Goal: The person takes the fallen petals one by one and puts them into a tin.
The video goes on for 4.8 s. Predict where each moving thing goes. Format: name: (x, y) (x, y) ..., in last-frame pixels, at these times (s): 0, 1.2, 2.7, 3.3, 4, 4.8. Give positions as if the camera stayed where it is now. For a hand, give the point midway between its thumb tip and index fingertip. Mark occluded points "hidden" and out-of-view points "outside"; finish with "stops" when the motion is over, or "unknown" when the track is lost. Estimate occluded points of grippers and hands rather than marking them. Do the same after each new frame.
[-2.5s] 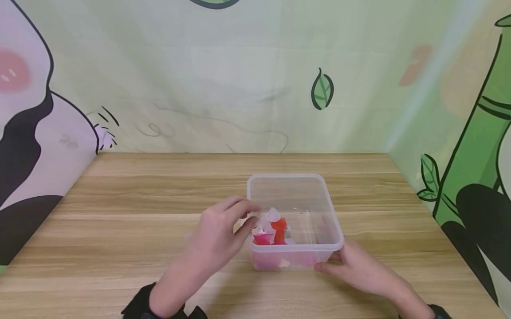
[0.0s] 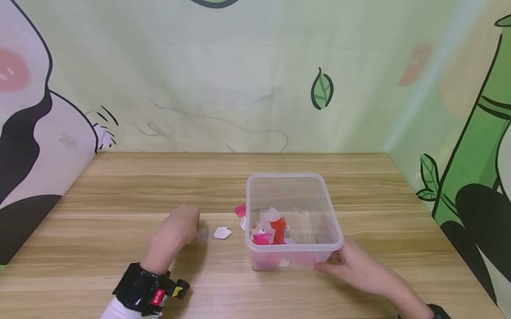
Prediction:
left hand: (197, 225) (209, 208) (254, 214) (254, 210) (233, 212) (228, 229)

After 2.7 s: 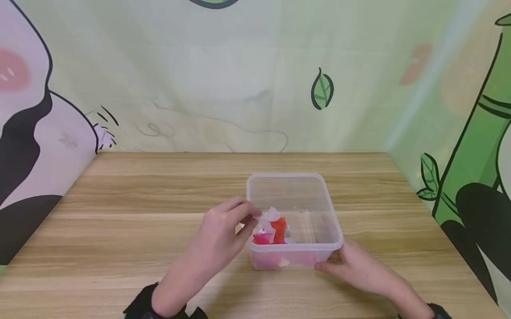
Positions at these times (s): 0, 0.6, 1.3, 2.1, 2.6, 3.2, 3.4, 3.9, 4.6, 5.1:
white petal: (224, 233) (224, 233) (224, 233) (224, 233) (228, 236) (228, 233) (227, 232) (224, 230) (227, 222) (233, 209)
left hand: (254, 214) (254, 210) (233, 212) (228, 229) (227, 230) (228, 228) (226, 225) (224, 221) (228, 215) (233, 206)

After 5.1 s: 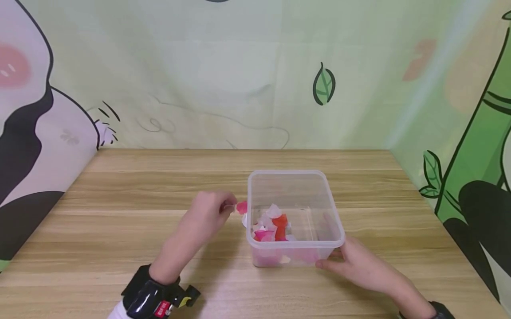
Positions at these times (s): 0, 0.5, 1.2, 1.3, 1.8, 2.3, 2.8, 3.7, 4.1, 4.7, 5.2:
white petal: (234, 206) (243, 199) (256, 211) (258, 213) (267, 223) (273, 247) stops
left hand: (234, 203) (241, 196) (259, 207) (262, 209) (265, 214) (264, 210) (248, 197) (220, 200) (212, 216) (211, 220) (209, 222)

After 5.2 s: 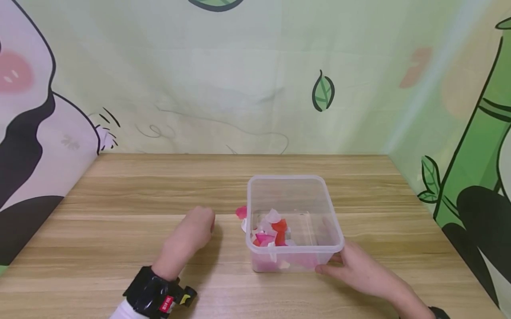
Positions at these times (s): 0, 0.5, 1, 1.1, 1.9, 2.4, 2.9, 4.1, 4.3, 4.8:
left hand: (208, 226) (213, 222) (220, 213) (222, 210) (239, 198) (252, 208) (263, 216) (236, 204) (234, 214) (242, 224)

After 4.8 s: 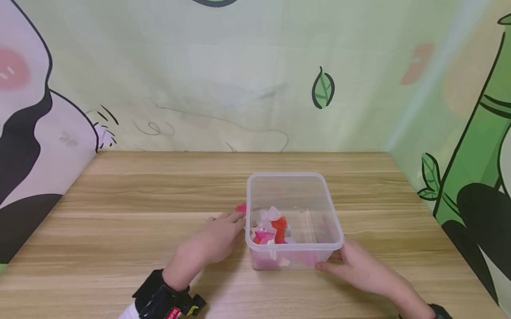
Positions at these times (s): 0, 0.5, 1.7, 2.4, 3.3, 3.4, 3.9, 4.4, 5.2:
white petal: hidden hidden (237, 239) (238, 235) (233, 223) (233, 223) (237, 207) (249, 196) (266, 216)
left hand: (241, 222) (243, 229) (235, 235) (232, 232) (229, 217) (229, 216) (234, 203) (245, 198) (263, 212)

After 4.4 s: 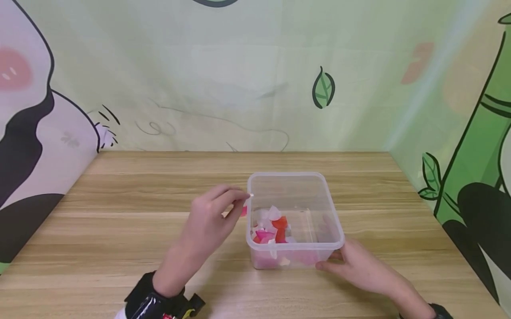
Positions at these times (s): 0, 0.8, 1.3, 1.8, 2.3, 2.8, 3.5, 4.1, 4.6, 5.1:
white petal: (250, 196) (266, 215) (260, 231) stops
rose-red petal: (244, 211) (244, 211) (244, 211) (244, 211) (244, 211) (243, 208) (238, 223) (237, 231) (238, 227) (236, 216)
left hand: (245, 197) (263, 211) (252, 196) (235, 194) (238, 207) (240, 213) (236, 226) (235, 229) (235, 222) (232, 210)

